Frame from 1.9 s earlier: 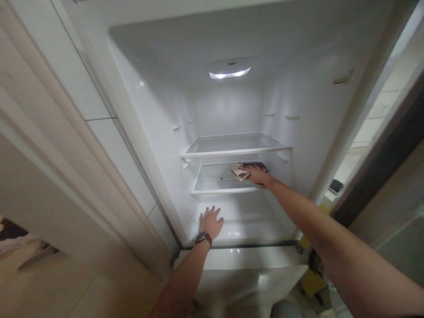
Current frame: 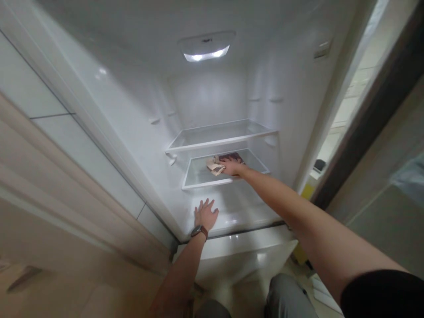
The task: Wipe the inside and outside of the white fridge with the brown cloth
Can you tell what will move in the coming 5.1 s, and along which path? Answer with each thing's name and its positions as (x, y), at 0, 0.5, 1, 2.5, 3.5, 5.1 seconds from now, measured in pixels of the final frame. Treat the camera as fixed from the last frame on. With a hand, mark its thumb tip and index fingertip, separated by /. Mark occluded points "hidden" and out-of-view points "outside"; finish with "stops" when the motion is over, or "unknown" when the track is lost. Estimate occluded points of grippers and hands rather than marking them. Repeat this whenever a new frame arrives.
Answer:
brown patterned cloth: (225, 163) (222, 163) (215, 156) (198, 173) (246, 162) (233, 163)
right hand: (218, 171)/(216, 163) (214, 171)/(214, 163) (206, 162)/(208, 155) (186, 187)/(187, 175) (234, 171)/(233, 162) (223, 170)/(223, 162)

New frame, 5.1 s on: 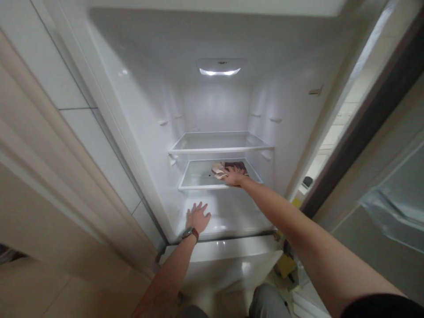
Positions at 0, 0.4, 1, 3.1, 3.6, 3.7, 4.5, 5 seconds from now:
brown patterned cloth: (229, 170) (227, 170) hidden (198, 164) (196, 178) (199, 178) (244, 173) (239, 180)

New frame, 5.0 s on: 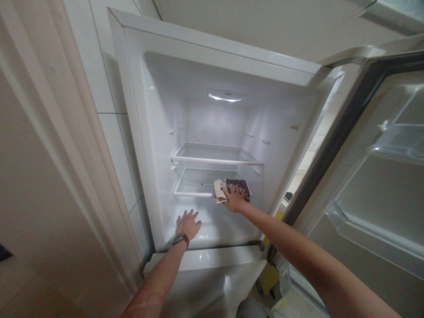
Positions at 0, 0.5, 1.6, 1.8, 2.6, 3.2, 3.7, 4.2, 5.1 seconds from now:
brown patterned cloth: (231, 190) (193, 191) (233, 183) (233, 180) (220, 179) (210, 177) (198, 172) (190, 183) (191, 188)
right hand: (221, 201)/(221, 189) (178, 204)/(181, 188) (220, 185)/(224, 179) (221, 181)/(224, 176) (210, 183)/(212, 177) (199, 180)/(202, 174) (186, 172)/(191, 170) (176, 191)/(180, 182) (203, 219)/(201, 215)

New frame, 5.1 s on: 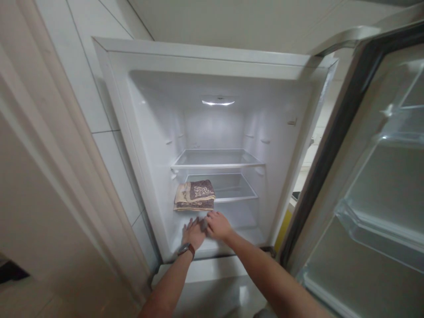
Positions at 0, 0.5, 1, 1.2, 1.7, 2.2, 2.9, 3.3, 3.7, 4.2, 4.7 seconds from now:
brown patterned cloth: (195, 195) (195, 195) (195, 195) (195, 195) (195, 195) (195, 195) (195, 194) (197, 184) (197, 186) (197, 190) (197, 194)
right hand: (208, 227)/(207, 223) (222, 226)/(223, 218) (222, 227)/(223, 217) (221, 227)/(221, 217) (219, 229)/(220, 219) (223, 229)/(224, 220) stops

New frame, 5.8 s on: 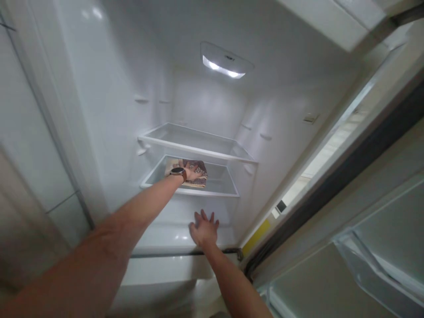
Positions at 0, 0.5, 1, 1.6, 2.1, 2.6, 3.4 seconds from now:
brown patterned cloth: (187, 173) hidden hidden (190, 182) (196, 176) (200, 168) hidden

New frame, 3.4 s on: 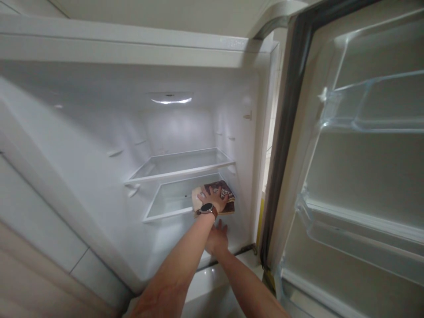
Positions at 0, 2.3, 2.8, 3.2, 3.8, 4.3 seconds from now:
brown patterned cloth: hidden (170, 191) (169, 202) (169, 202) (169, 206) (174, 208)

